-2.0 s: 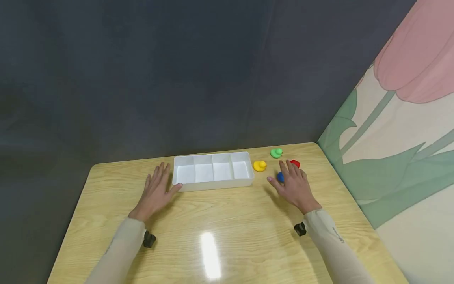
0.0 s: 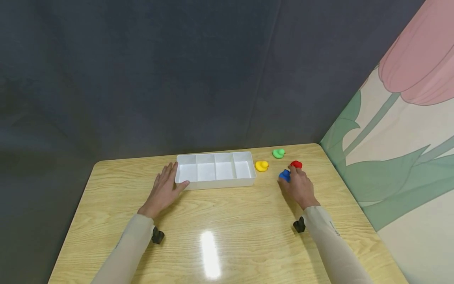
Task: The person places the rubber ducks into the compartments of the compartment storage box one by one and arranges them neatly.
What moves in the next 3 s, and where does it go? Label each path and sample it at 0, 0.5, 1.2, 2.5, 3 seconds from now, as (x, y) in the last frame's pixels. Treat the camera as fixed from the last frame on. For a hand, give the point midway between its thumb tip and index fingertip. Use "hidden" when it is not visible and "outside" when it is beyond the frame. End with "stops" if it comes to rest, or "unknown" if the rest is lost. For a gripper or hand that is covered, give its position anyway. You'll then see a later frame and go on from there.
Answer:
blue rubber duck: (284, 175) (283, 176) (285, 172) (265, 153) (250, 153)
right hand: (290, 174) (292, 177) (292, 172) (269, 152) (255, 153)

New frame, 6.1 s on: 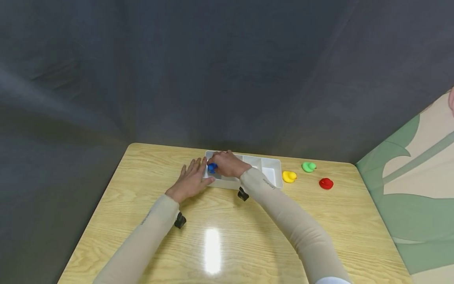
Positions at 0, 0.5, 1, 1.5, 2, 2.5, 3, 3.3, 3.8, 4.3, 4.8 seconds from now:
right hand: (215, 169) (216, 166) (215, 171) (214, 166) (215, 165) (223, 163) (243, 161) (254, 160) (263, 159) (275, 157) (289, 157)

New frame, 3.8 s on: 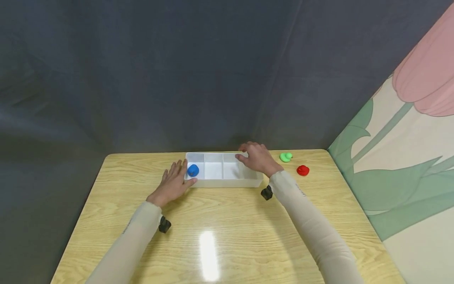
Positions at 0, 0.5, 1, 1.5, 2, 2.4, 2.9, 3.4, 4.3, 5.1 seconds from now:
right hand: (242, 154) (254, 151) (267, 149) (272, 157) (274, 163) (273, 165) (274, 168) stops

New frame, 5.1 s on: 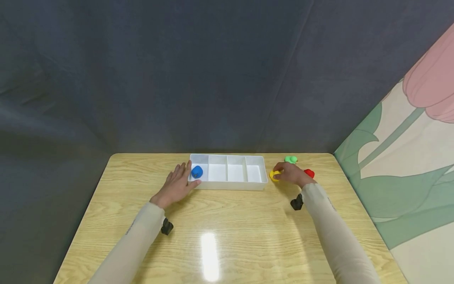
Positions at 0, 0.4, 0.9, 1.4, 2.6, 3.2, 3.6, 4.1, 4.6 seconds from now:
yellow rubber duck: (275, 176) (273, 175) (275, 172) (276, 161) (244, 156) (232, 158) (223, 160) (218, 165) (216, 168)
right hand: (279, 174) (280, 174) (282, 171) (281, 160) (250, 154) (236, 157) (228, 161) (222, 166) (219, 167)

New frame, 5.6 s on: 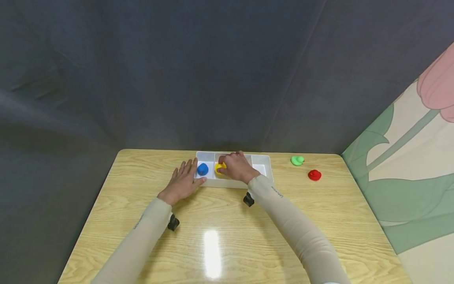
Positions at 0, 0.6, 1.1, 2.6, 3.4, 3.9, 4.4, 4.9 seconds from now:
right hand: (223, 169) (227, 169) (225, 169) (225, 168) (243, 162) (256, 161) (267, 161) (284, 162)

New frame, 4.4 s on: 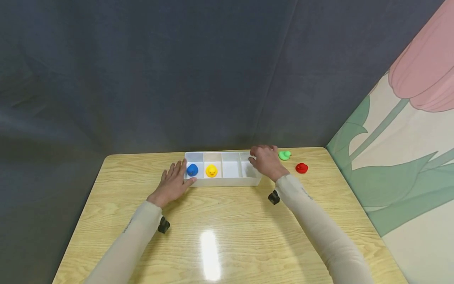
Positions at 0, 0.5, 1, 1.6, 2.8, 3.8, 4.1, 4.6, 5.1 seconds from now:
right hand: (255, 157) (271, 157) (284, 156) (303, 155) (309, 162) (306, 166) stops

